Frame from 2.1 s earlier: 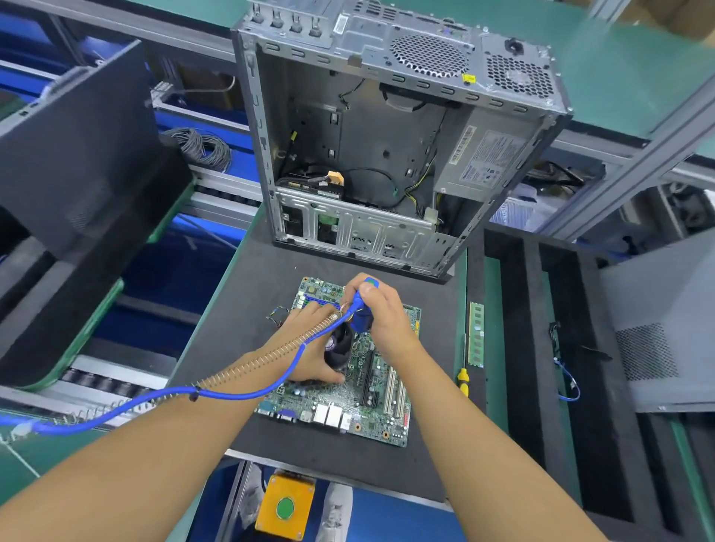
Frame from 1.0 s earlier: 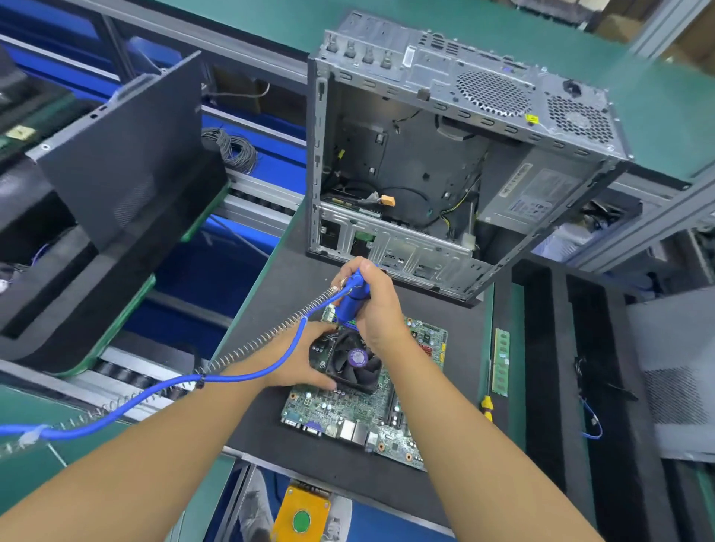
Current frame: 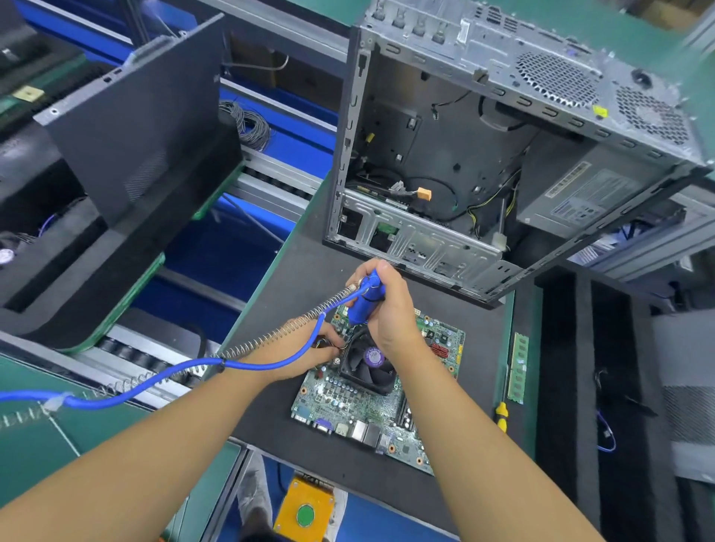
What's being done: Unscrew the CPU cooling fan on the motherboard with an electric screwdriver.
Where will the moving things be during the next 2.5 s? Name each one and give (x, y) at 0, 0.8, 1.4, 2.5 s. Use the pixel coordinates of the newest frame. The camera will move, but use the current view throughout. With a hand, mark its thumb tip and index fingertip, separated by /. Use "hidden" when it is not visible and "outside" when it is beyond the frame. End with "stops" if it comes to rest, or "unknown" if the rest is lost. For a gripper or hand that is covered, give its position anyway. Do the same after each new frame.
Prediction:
left hand: (336, 349)/(339, 350) (339, 347)/(339, 349) (338, 347)/(338, 350) (335, 342)/(338, 334)
right hand: (369, 261)/(353, 282) (353, 273)/(341, 294) (354, 269)/(342, 290) (365, 266)/(350, 290)

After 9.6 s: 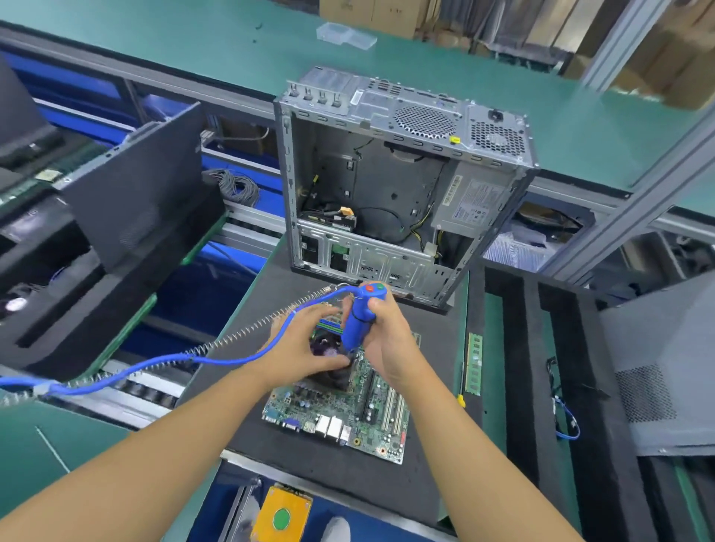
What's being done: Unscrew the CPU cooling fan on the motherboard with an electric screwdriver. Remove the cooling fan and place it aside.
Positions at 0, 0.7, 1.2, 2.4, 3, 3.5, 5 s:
blue electric screwdriver: (359, 321) outside outside outside outside hidden hidden
black CPU cooling fan with heatsink: (330, 358) (330, 358) (330, 358) (330, 358) (330, 358) (340, 361) (441, 364)
left hand: (348, 361)/(341, 310) (53, 398)/(90, 388) outside/(8, 475) outside/(26, 498) (245, 346)/(259, 358) (330, 385)/(365, 333) (437, 344)/(434, 336)
right hand: (358, 306)/(357, 299) (93, 407)/(25, 409) outside/(23, 477) (9, 499)/outside (251, 349)/(242, 345) (360, 349)/(358, 322) (447, 354)/(449, 346)

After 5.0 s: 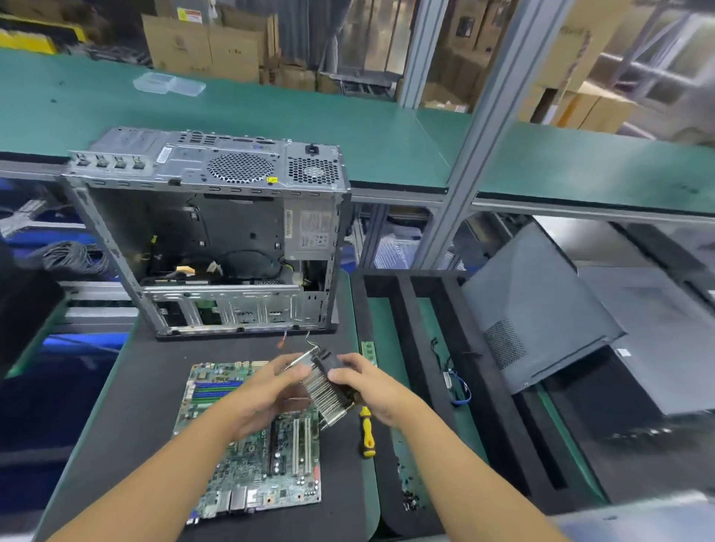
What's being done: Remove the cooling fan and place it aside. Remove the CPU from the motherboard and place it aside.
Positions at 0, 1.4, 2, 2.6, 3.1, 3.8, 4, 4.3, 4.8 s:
black CPU cooling fan with heatsink: (323, 387) (475, 415) (473, 412) (467, 416) (456, 401) (468, 414) stops
left hand: (311, 370)/(314, 360) (453, 399)/(444, 404) (445, 380)/(431, 377) (454, 384)/(447, 379) (426, 375)/(433, 374) (224, 415)/(217, 399) (191, 431)/(175, 416) (201, 416)/(184, 403) (211, 436)/(197, 417)
right hand: (325, 375)/(330, 364) (469, 423)/(495, 388) (456, 416)/(476, 394) (474, 452)/(469, 420) (460, 403)/(459, 396) (336, 392)/(327, 399) (313, 405)/(305, 408) (281, 409)/(277, 412) (227, 454)/(236, 415)

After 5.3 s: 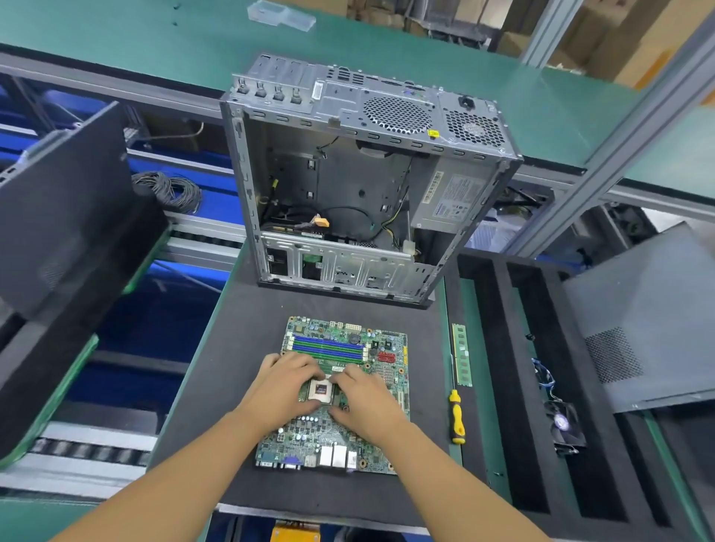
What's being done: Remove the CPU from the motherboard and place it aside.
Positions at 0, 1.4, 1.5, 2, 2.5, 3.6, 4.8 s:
small square CPU chip: (321, 390) (321, 389) (320, 390) (322, 386) (342, 356) (493, 371) (460, 307)
left hand: (322, 403)/(325, 378) (323, 402)/(325, 376) (322, 404)/(324, 378) (325, 400)/(327, 376) (342, 372)/(350, 333) (490, 384)/(472, 358) (446, 329)/(438, 318)
right hand: (329, 404)/(328, 374) (338, 359)/(342, 368) (339, 360)/(343, 371) (340, 367)/(344, 379) (352, 356)/(350, 344) (482, 392)/(483, 352) (456, 318)/(457, 303)

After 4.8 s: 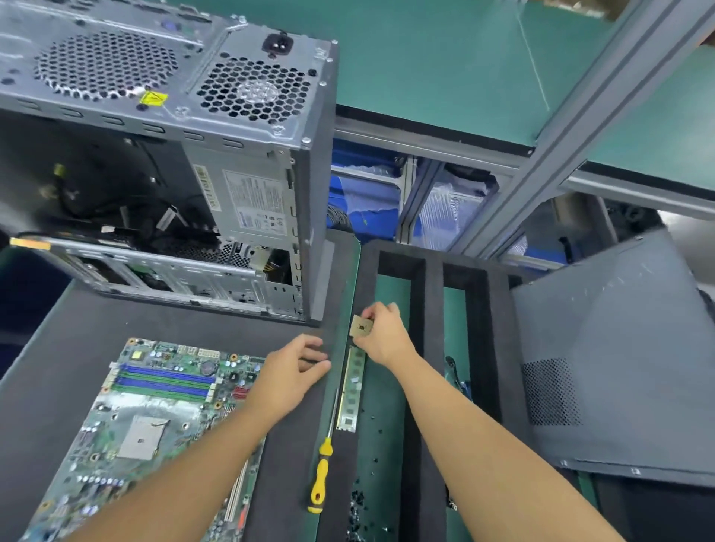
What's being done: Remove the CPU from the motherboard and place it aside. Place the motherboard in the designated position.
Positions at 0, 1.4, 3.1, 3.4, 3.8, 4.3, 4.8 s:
green motherboard: (159, 449) (159, 449) (170, 447) (170, 445) (166, 442) (173, 444) (223, 440)
left hand: (328, 361)/(323, 343) (113, 449)/(125, 422) (97, 405)/(105, 406) (94, 404)/(107, 401) (81, 404)/(92, 399) (97, 400)/(109, 393) (157, 387)/(170, 381)
right hand: (359, 338)/(364, 319) (151, 437)/(137, 457) (263, 425)/(269, 419) (260, 424)/(269, 408) (266, 434)/(266, 420) (267, 440)/(269, 441) (310, 426)/(305, 440)

